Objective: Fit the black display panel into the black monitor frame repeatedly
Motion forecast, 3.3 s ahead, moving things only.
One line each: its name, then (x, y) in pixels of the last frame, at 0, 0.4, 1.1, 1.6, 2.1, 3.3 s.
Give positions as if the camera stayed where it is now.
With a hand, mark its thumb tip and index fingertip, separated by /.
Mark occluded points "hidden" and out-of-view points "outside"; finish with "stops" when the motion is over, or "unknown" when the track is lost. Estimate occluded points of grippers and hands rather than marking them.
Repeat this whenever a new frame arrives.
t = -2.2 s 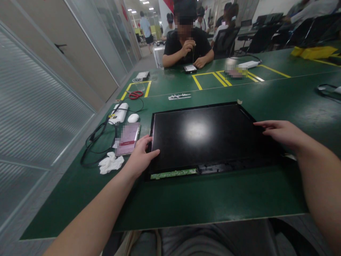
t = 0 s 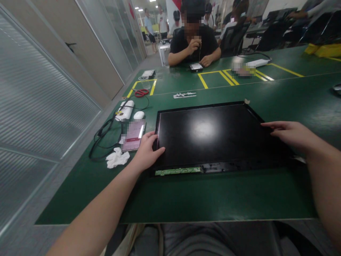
left hand: (163, 148)/(160, 138) (162, 148)/(162, 137) (161, 147)/(163, 138) (162, 146)/(163, 136) (166, 166)/(169, 143) (162, 166)/(167, 148)

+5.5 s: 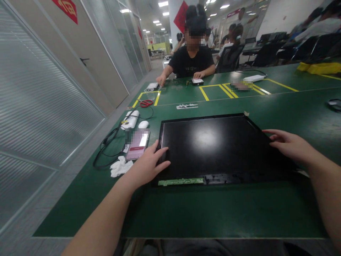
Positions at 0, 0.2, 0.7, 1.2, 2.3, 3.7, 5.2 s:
black display panel: (214, 146) (214, 146) (214, 145) (215, 143) (214, 144) (213, 142) (228, 131)
left hand: (168, 163)/(167, 149) (162, 157)/(163, 144) (157, 153)/(161, 137) (164, 148)/(160, 138) (166, 149)/(165, 142) (170, 151)/(164, 135) (164, 148)/(160, 133)

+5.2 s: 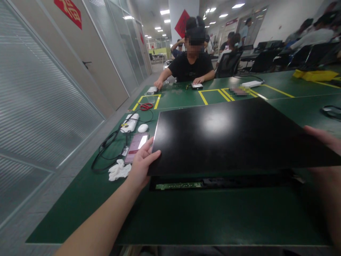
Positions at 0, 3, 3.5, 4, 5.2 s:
black display panel: (226, 136) (287, 121) (257, 126) (224, 132) (194, 142)
left hand: (163, 152)/(160, 137) (180, 193)/(186, 184) (179, 176)/(184, 169) (153, 144)/(158, 139) (153, 145)/(149, 134)
right hand: (300, 130)/(297, 128) (293, 138)/(301, 135) unknown

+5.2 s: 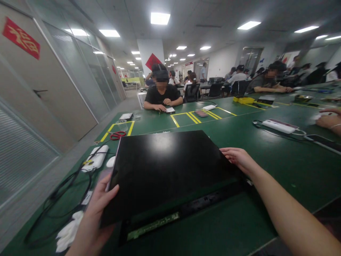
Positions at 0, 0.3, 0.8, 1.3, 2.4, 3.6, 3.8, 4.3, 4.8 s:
black display panel: (168, 169) (171, 169) (171, 170) (174, 174) (182, 172) (186, 172) stops
left hand: (123, 183)/(119, 170) (131, 185)/(124, 173) (134, 186)/(125, 173) (135, 187)/(129, 177) (137, 190)/(134, 181) (139, 195)/(136, 187) (140, 195)/(137, 187) (140, 197)/(137, 187) (141, 198)/(140, 184)

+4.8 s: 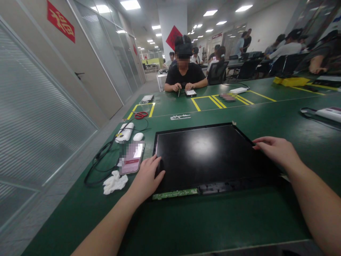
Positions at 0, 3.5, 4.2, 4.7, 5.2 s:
left hand: (162, 170)/(161, 159) (153, 166)/(158, 158) stops
right hand: (259, 144)/(253, 143) (259, 148)/(251, 143) stops

